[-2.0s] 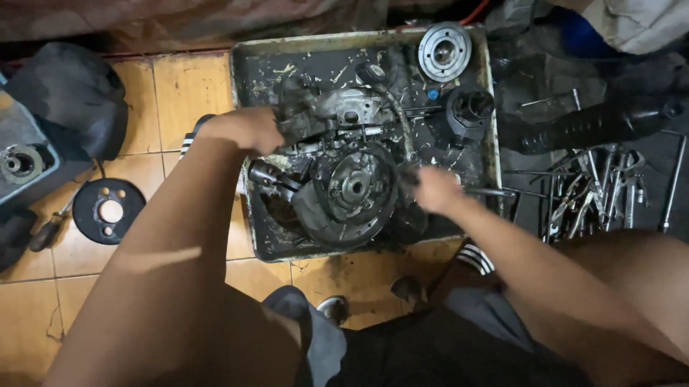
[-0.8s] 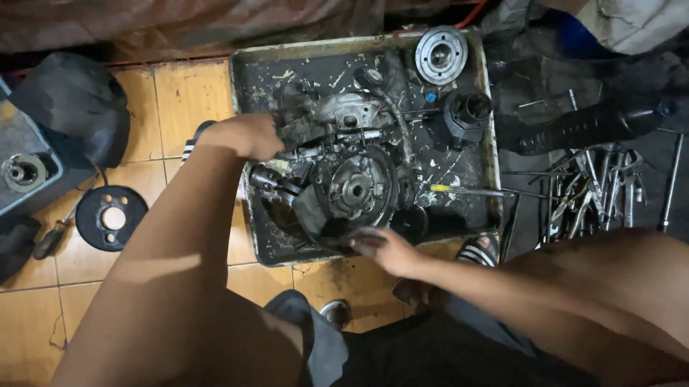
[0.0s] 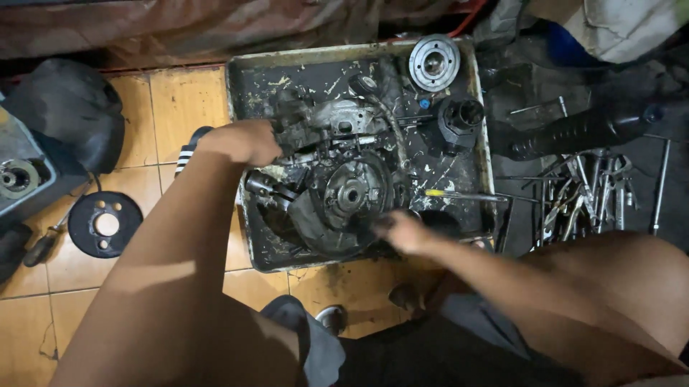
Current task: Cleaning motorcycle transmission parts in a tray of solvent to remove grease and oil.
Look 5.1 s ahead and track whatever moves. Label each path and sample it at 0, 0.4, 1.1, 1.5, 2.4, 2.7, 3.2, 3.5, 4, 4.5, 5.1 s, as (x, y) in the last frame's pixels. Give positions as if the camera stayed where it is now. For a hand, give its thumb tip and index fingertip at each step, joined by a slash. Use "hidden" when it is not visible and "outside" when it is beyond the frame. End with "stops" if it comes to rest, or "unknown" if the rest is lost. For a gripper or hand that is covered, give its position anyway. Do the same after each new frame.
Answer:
left hand: (279, 171)/(263, 167) (281, 172)/(263, 168) (289, 170)/(270, 165) (291, 171)/(273, 166) (281, 159)/(269, 158) (276, 152)/(262, 151) (286, 150)/(270, 143) (280, 158)/(266, 155) (266, 159)/(257, 168) (286, 159)/(269, 159) (325, 208)/(305, 203)
right hand: (373, 236)/(379, 225) (390, 261)/(393, 270) (388, 256)/(390, 260) (400, 202)/(406, 205) (377, 263)/(382, 272) (378, 239)/(392, 234) (357, 265)/(352, 267) (399, 205)/(403, 203) (395, 204)/(399, 206) (429, 194)/(447, 188) (425, 244)/(429, 236)

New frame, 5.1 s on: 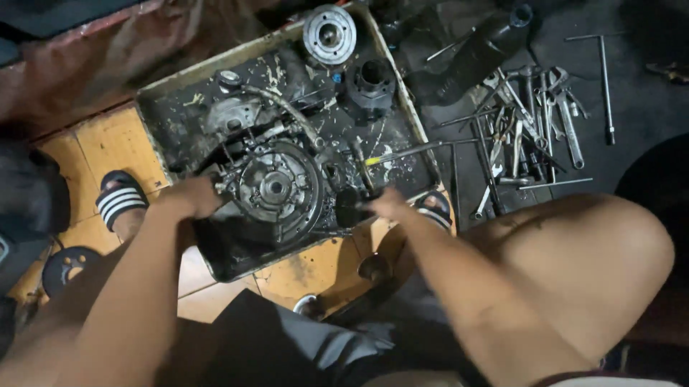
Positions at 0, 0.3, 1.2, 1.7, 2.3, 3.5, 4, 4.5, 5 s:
dark gear cluster on a shaft: (349, 207) (350, 202) (392, 173) (365, 171) (369, 173) (370, 188) (356, 180) (363, 175) (357, 168)
left hand: (224, 200)/(212, 201) (222, 215)/(201, 210) (375, 192)/(365, 193) (369, 187)/(352, 181) (366, 197)/(351, 192) (359, 192)/(347, 193) (358, 193)/(346, 194) (359, 197)/(350, 196) (354, 184)/(343, 176)
right hand: (368, 209)/(375, 201) (353, 207)/(361, 202) (410, 180)/(412, 185) (381, 179)/(373, 178) (379, 180)/(372, 182) (376, 175)/(373, 177) (361, 165)/(370, 169) (389, 167)/(382, 165) (370, 178)/(365, 171)

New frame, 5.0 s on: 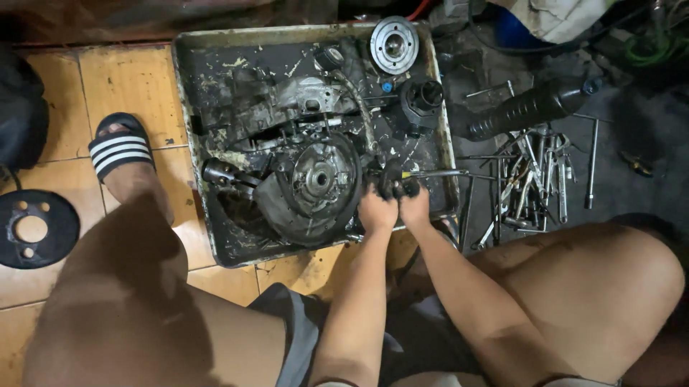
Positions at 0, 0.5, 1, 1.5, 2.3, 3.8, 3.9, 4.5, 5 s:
greasy crankcase half with round housing: (317, 185) (317, 185) (317, 185) (317, 185) (317, 185) (319, 179) (320, 177) (333, 203) (340, 203)
dark gear cluster on a shaft: (392, 181) (394, 186) (396, 186) (390, 187) (400, 192) (436, 176) stops
left hand: (390, 195)/(376, 185) (392, 205)/(376, 200) (394, 201)/(382, 197) (393, 205)/(381, 200) (400, 211)/(385, 193) (271, 197)/(249, 189) (271, 197)/(255, 188) (272, 214)/(273, 215) (263, 204)/(263, 205)
right hand: (402, 193)/(398, 185) (402, 190)/(399, 188) (404, 192)/(404, 188) (402, 192)/(401, 191) (417, 170)/(401, 172) (359, 94)/(354, 87) (359, 83)/(358, 86) (393, 104)/(381, 110) (413, 105)/(407, 124)

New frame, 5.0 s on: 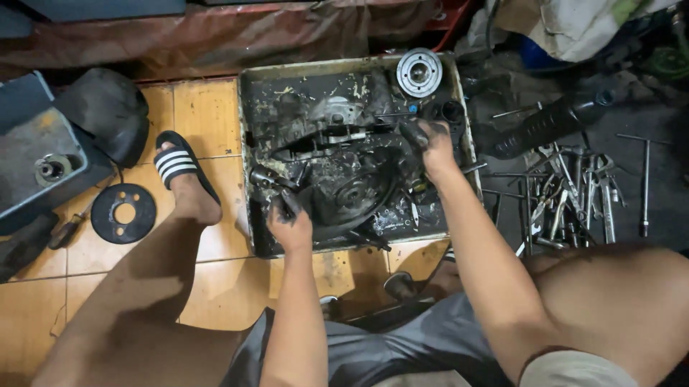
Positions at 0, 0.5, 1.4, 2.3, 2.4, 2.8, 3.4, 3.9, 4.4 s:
greasy crankcase half with round housing: (350, 199) (366, 196) (393, 181) (368, 155) (368, 152) (369, 171) (360, 194) (351, 187) (353, 185)
left hand: (287, 195)/(287, 198) (290, 170)/(282, 171) (329, 194)/(339, 203) (332, 182)/(338, 186) (324, 181)/(321, 179) (304, 174)/(279, 178) (316, 190)/(305, 182) (315, 186)/(302, 177) (325, 180)/(314, 180)
right hand: (417, 118)/(412, 134) (451, 135)/(445, 146) (496, 125)/(499, 145) (508, 183)/(501, 94) (493, 177)/(488, 111) (452, 160)/(440, 155) (423, 183)/(406, 174) (435, 191)/(423, 187) (437, 194)/(427, 193)

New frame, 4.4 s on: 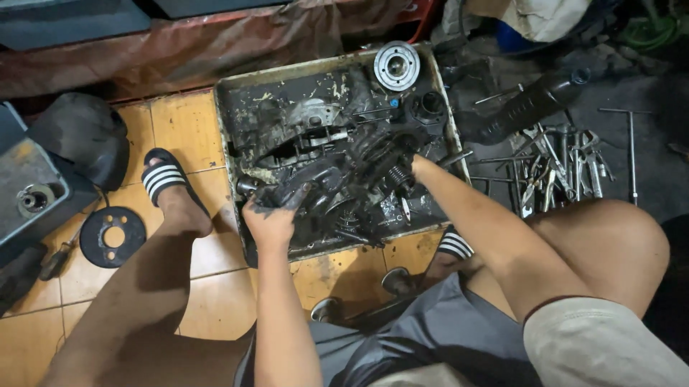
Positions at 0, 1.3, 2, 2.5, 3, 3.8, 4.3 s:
greasy crankcase half with round housing: (336, 191) (335, 188) (333, 178) (339, 172) (339, 171) (340, 178) (340, 177)
dark gear cluster on a shaft: (439, 166) (425, 186) (427, 182) (457, 168) (440, 158) (406, 150) (397, 150)
left hand: (301, 193)/(289, 194) (297, 207)/(280, 188) (290, 194)/(287, 181) (295, 191)/(289, 184) (299, 191)/(300, 199) (306, 204)/(303, 203) (306, 203)/(303, 200)
right hand: (423, 190)/(414, 189) (433, 200)/(430, 173) (412, 204)/(443, 187) (439, 171)/(487, 164) (424, 192)/(468, 142) (383, 187)/(423, 133) (374, 187)/(411, 128)

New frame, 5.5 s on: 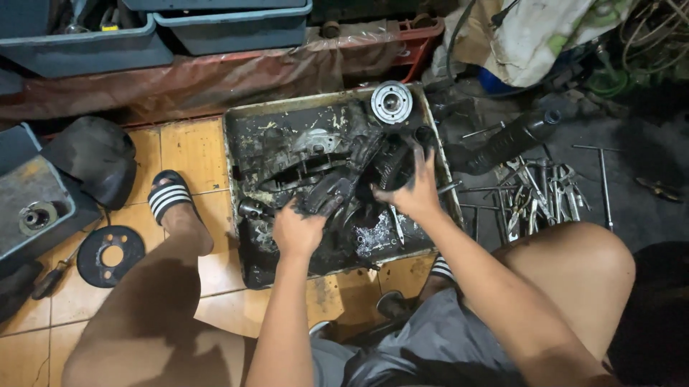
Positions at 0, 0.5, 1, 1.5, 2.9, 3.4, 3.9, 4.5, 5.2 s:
greasy crankcase half with round housing: (344, 196) (345, 193) (346, 193) (345, 181) (348, 178) (350, 176) (336, 185) (346, 179) (347, 176)
dark gear cluster on a shaft: (396, 168) (469, 172) (443, 197) (421, 204) (416, 211) (417, 208) (413, 204) (413, 216) (417, 203)
left hand: (316, 218)/(311, 216) (313, 209)/(311, 206) (306, 208)/(301, 208) (315, 199)/(308, 195) (310, 189)/(308, 191) (310, 188)/(306, 191) (296, 189)/(293, 194) (314, 186)/(307, 182) (306, 182)/(303, 180)
right hand: (374, 200)/(411, 145) (445, 186)/(484, 166) (421, 208)/(464, 201) (414, 220)/(443, 196) (402, 228)/(436, 208) (416, 225)/(427, 204) (400, 223)/(408, 201) (339, 267)/(345, 264) (407, 220)/(416, 204)

